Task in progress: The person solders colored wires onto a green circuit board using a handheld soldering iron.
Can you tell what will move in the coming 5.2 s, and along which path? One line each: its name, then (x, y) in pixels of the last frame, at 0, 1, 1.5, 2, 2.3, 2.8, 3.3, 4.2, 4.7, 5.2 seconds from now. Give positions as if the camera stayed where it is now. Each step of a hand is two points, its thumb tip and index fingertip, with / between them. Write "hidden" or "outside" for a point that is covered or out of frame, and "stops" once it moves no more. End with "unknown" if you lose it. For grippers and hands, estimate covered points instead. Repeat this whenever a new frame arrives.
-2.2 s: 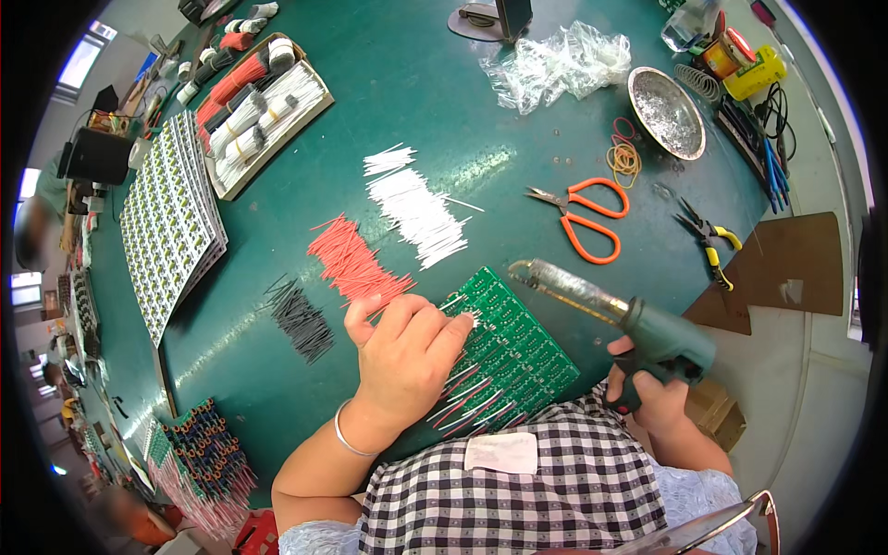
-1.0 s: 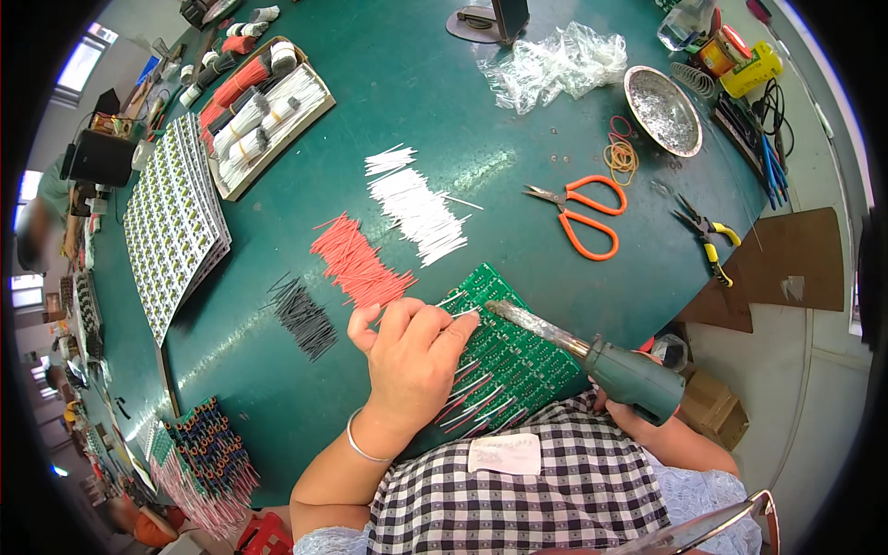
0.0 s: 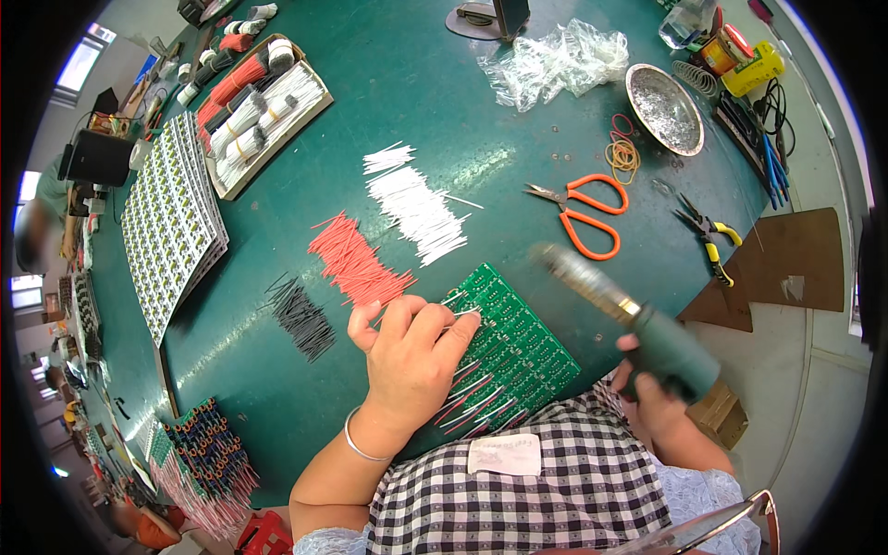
green soldering gun: (652, 337) (655, 370) (615, 382) (616, 384) (627, 379) (614, 384) (628, 381) (629, 393) (617, 393) (624, 396)
small bunch of white wires: (474, 320) (483, 331) (483, 329) (482, 327) (483, 327) (482, 327) (482, 327) (493, 343) stops
right hand: (628, 379)/(629, 342) (629, 400)/(634, 362) (603, 417)/(600, 386) (601, 414)/(598, 387) (604, 405)/(601, 385) (605, 416)/(606, 377) (609, 402)/(611, 380) (618, 427)/(614, 387) (608, 429)/(619, 382) (610, 429)/(620, 384)

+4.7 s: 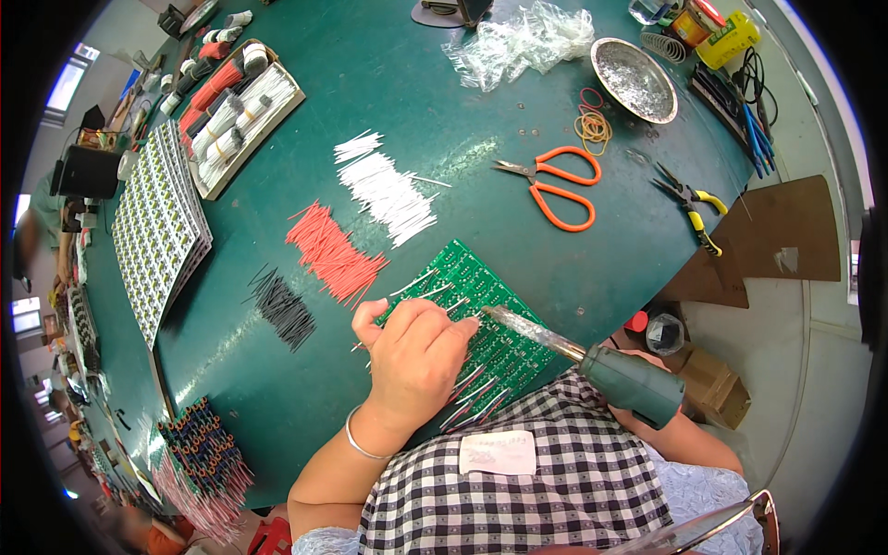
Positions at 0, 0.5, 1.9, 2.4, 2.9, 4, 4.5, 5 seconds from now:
green soldering gun: (608, 370) (616, 373) (622, 362) (618, 360) (637, 348) (636, 339) (631, 380) (621, 381)
small bunch of white wires: (473, 320) (474, 318) (474, 317) (474, 317) (474, 317) (450, 350) (485, 330) (487, 330)
right hand: (602, 410)/(609, 359) (603, 410)/(610, 360) (608, 400)/(607, 368) (608, 400)/(604, 365) (626, 393)/(622, 340) (635, 386)/(625, 323) (620, 411)/(618, 386) (612, 414)/(614, 380)

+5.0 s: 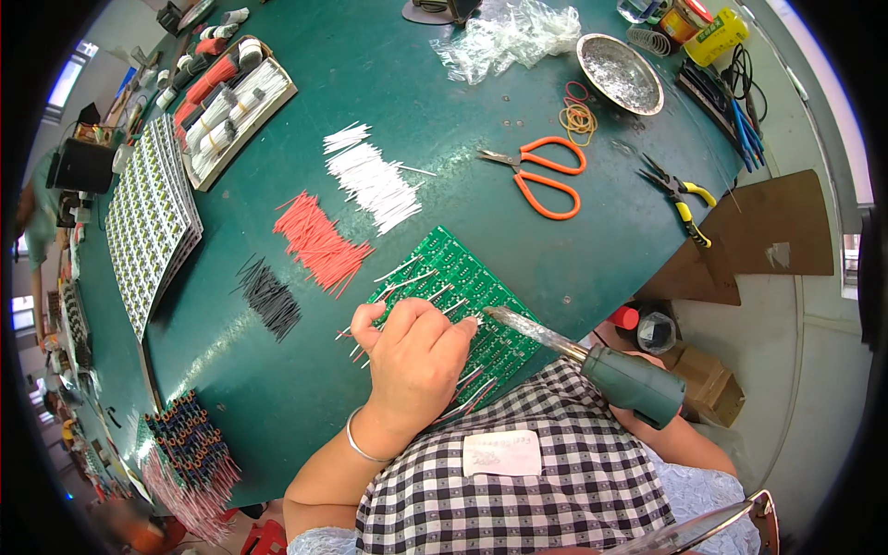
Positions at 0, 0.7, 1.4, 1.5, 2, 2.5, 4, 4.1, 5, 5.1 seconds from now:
green soldering gun: (610, 372) (621, 369) (626, 372) (620, 374) (613, 380) (623, 382) (648, 349) (648, 348) (650, 362) (645, 367)
small bunch of white wires: (473, 319) (474, 318) (485, 332) (485, 334) (485, 332) (486, 332) (488, 329) (488, 330) (498, 344) (498, 345)
left hand: (459, 332)/(469, 326) (459, 331)/(468, 327) (468, 345)/(479, 340) (469, 345)/(481, 341) (470, 346)/(481, 341) (471, 346)/(482, 341) (475, 343)/(484, 339) (474, 343)/(483, 338) (479, 362)/(495, 352) (480, 363)/(495, 353)
right hand: (602, 406)/(603, 370) (608, 397)/(608, 367) (612, 405)/(611, 383) (611, 406)/(610, 381) (606, 411)/(607, 380) (607, 411)/(605, 386) (630, 391)/(626, 347) (632, 389)/(629, 342) (639, 398)/(627, 369) (634, 401)/(625, 376)

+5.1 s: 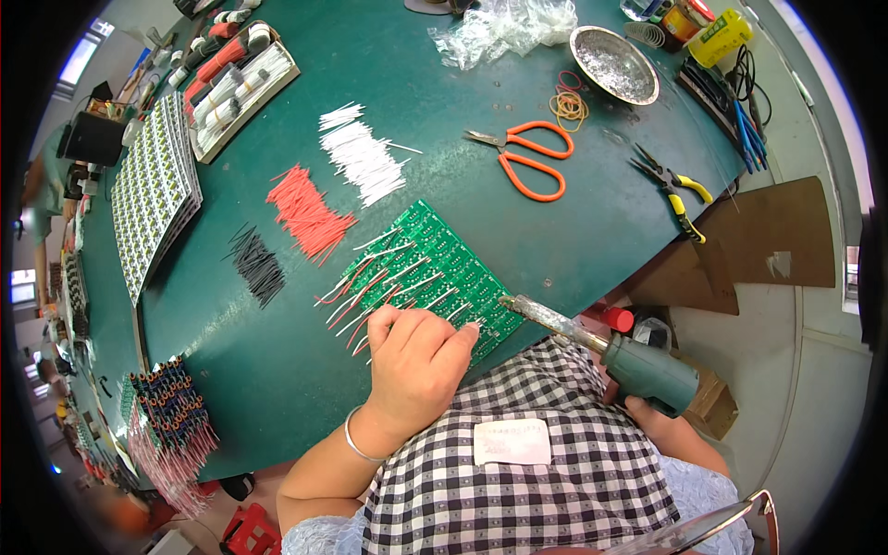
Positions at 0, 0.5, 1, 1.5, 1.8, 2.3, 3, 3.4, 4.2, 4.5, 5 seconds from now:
green soldering gun: (631, 362) (614, 369) (621, 366) (633, 361) (638, 362) (620, 373) (635, 378) (634, 371) (639, 214) stops
small bunch of white wires: (476, 325) (477, 322) (476, 324) (475, 323) (479, 342) (489, 335) (487, 335) (488, 335) (337, 140) hidden hidden
left hand: (457, 342)/(472, 332) (460, 336)/(475, 330) (460, 339)/(472, 332) (461, 337)/(472, 332) (462, 353)/(476, 346) (474, 351)/(485, 346) (474, 351)/(484, 345) (474, 350)/(485, 345) (342, 152)/(335, 153) (305, 151)/(302, 147) (291, 190)/(289, 184)
right hand: (618, 398)/(610, 371) (608, 405)/(610, 369) (609, 398)/(609, 370) (613, 395)/(611, 372) (625, 397)/(618, 378) (611, 412)/(608, 387) (612, 413)/(615, 383) (614, 408)/(611, 382) (631, 257)/(616, 220) (633, 253)/(615, 212) (627, 248)/(617, 208)

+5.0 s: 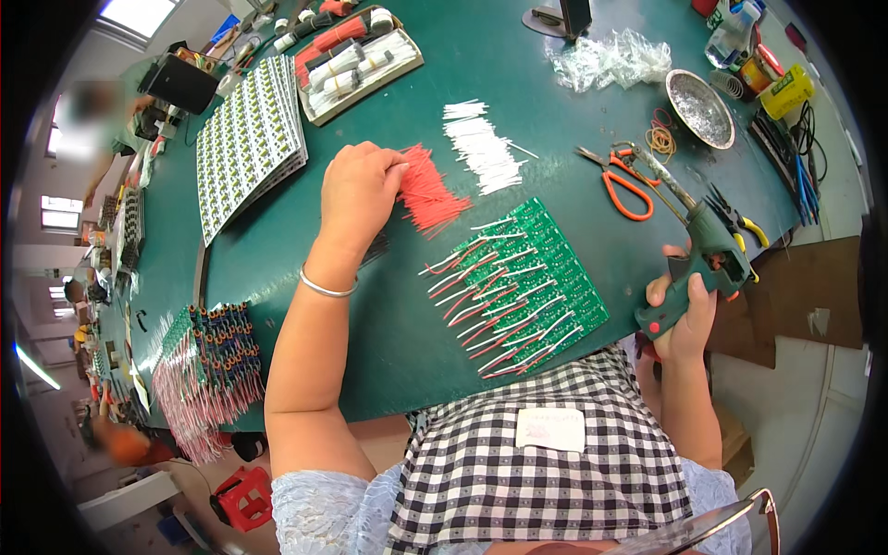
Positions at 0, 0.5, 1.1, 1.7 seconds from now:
left hand: (401, 168)/(399, 163) (404, 160)/(404, 154) (396, 155)/(399, 151) (395, 151)/(397, 147)

